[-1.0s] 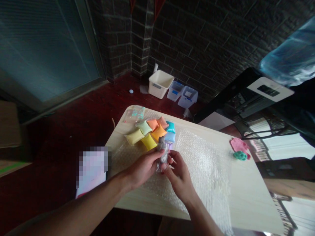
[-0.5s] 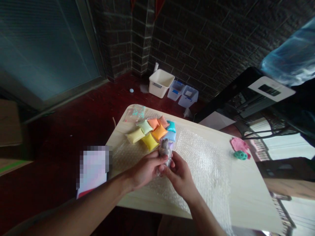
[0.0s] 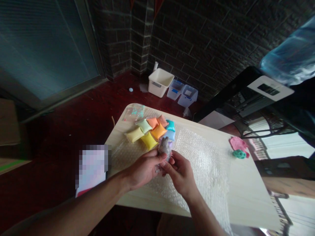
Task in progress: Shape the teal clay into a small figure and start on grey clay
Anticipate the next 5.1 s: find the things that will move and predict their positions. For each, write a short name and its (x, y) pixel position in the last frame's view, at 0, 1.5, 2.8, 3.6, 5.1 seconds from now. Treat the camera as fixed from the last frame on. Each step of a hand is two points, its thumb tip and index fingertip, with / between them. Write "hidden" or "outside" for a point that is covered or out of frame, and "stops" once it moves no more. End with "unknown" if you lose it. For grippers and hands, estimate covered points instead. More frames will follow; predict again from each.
grey clay in clear plastic wrapper: (164, 152) (166, 155) (167, 150) (168, 154) (169, 160)
left hand: (170, 155)/(172, 157) (170, 159)/(168, 148) (160, 141)/(155, 144) (160, 143)/(155, 147) (172, 167)/(170, 147)
right hand: (160, 164)/(162, 160) (176, 154)/(173, 152) (175, 155)/(172, 151) (166, 165)/(168, 152) (171, 165)/(168, 161)

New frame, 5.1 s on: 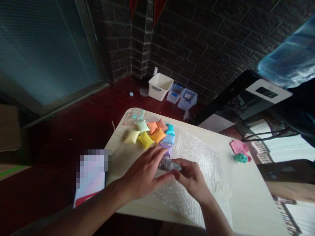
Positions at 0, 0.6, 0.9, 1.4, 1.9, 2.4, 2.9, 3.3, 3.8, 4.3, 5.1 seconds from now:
grey clay in clear plastic wrapper: (168, 165) (171, 170) (171, 174) (171, 178) (170, 178) (169, 182) (172, 165) (169, 165) (168, 166) (164, 161) (166, 161)
left hand: (171, 172)/(170, 151) (173, 179)/(172, 177) (176, 184)/(177, 166) (178, 193)/(177, 168) (175, 194)/(176, 163) (173, 197)/(175, 164) (164, 154)/(161, 162) (159, 151)/(155, 161) (160, 152)/(155, 162) (155, 145)/(154, 154) (158, 144)/(155, 153)
right hand: (170, 170)/(167, 166) (172, 170)/(171, 178) (172, 169)/(167, 176) (170, 177)/(168, 179) (166, 182)/(162, 180) (166, 185)/(162, 181) (176, 171)/(174, 165) (170, 172)/(169, 163) (167, 175)/(166, 170) (168, 171)/(169, 166) (168, 168)/(165, 166)

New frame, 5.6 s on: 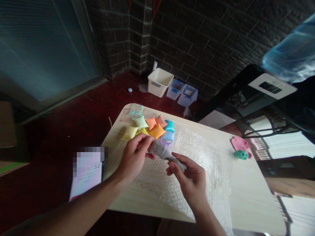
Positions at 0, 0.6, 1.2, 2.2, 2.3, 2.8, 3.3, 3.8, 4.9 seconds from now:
grey clay in clear plastic wrapper: (164, 152) (154, 144) (163, 165) (165, 166) (166, 168) (168, 167) (174, 165) (175, 162) (178, 183)
left hand: (155, 137)/(154, 143) (147, 131)/(145, 137) (161, 148)/(157, 156) (168, 155)/(166, 165) (169, 157)/(169, 166) (170, 158)/(167, 170) (169, 156)/(165, 160) (169, 162)/(164, 166) (179, 190)/(175, 189)
right hand: (170, 164)/(170, 156) (170, 164)/(169, 162) (177, 159)/(169, 156) (170, 164)/(171, 173) (169, 165)/(171, 173) (172, 158)/(164, 169) (181, 154)/(173, 163) (185, 165)/(179, 163) (161, 197)/(164, 173)

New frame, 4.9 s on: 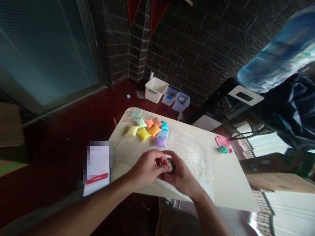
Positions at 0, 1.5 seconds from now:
left hand: (171, 168)/(168, 168) (166, 157)/(167, 153)
right hand: (157, 175)/(160, 159) (161, 163)/(169, 170)

